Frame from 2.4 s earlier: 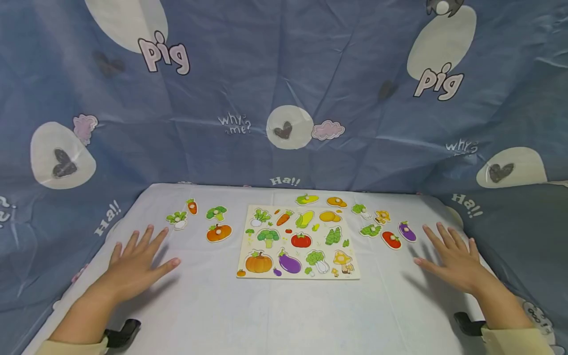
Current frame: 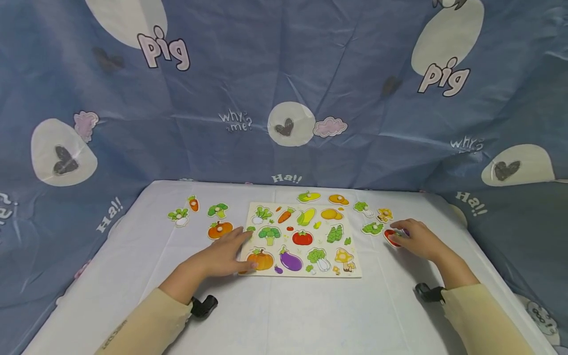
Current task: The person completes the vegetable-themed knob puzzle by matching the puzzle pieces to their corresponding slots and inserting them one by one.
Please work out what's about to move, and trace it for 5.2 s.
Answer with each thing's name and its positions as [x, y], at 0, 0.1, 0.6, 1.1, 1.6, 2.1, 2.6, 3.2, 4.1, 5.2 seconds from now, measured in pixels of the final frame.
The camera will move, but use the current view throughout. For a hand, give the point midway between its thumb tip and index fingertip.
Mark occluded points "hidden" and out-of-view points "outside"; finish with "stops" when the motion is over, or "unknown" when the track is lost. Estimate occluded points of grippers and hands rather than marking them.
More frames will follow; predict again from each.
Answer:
red tomato puzzle piece: [393, 238] [393, 238] [393, 238] [393, 237] [393, 238] [388, 240] [374, 243] [346, 239] [315, 235] [302, 239]
right hand: [383, 233] [383, 234] [384, 236] [386, 238] [386, 237] [380, 239] [366, 241] [340, 239] [308, 233] [294, 238]

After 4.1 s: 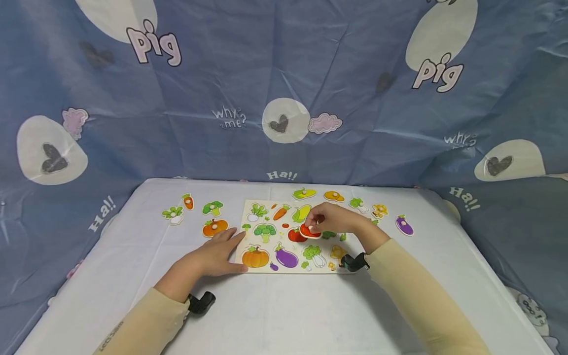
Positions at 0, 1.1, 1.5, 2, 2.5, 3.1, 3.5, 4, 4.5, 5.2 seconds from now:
red tomato puzzle piece: [311, 232] [298, 236] stops
right hand: [303, 230] [290, 235] [289, 234] [290, 234] [295, 231] [309, 225] [327, 224] [346, 223] [357, 222] [361, 223]

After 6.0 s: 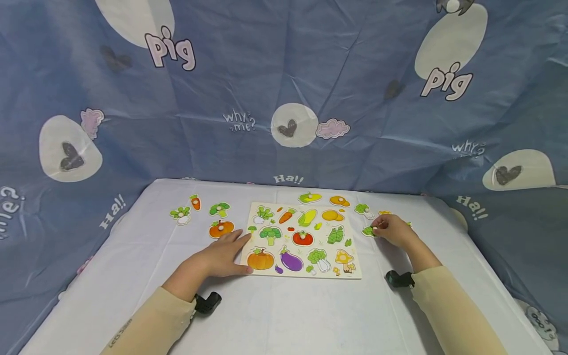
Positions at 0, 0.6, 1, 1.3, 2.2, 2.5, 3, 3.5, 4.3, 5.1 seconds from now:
green pea pod puzzle piece: [372, 230] [369, 233] [367, 233] [364, 233] [342, 233] [337, 234] stops
right hand: [366, 230] [364, 232] [362, 231] [358, 230] [338, 229] [333, 231] [329, 233] [328, 233] [329, 233] [340, 229]

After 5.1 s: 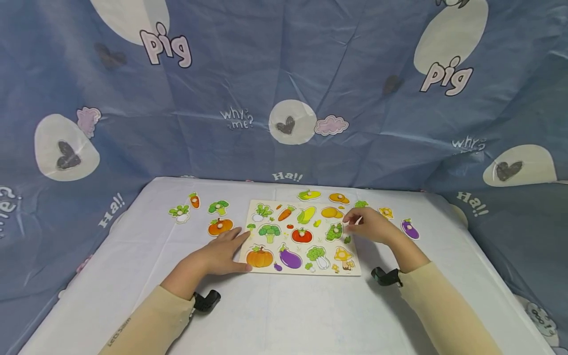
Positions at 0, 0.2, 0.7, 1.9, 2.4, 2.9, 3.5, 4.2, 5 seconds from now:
right hand: [339, 226] [345, 223] [362, 220] [394, 219] [398, 220] [400, 226] [400, 228] [401, 229] [392, 230]

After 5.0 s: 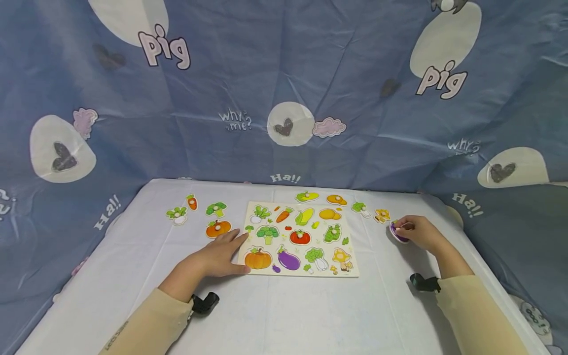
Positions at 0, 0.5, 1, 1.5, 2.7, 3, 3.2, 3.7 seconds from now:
purple eggplant puzzle piece: [399, 233] [387, 234] [373, 242] [355, 250] [313, 258] [307, 259] [302, 259] [292, 260]
right hand: [389, 231] [377, 233] [362, 240] [345, 248] [303, 258] [297, 258] [293, 259] [283, 261]

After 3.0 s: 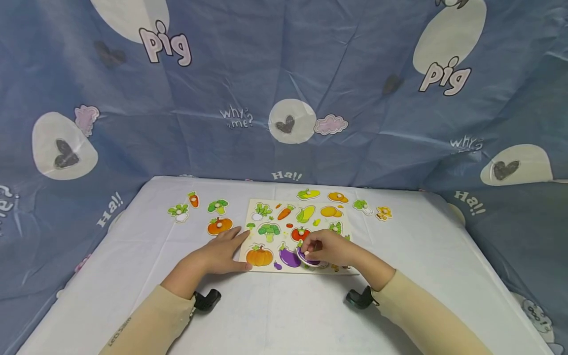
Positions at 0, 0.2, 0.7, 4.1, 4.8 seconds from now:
purple eggplant puzzle piece: [308, 256] [303, 256] [293, 258] stops
right hand: [299, 256] [294, 256] [284, 258] [340, 228] [358, 216]

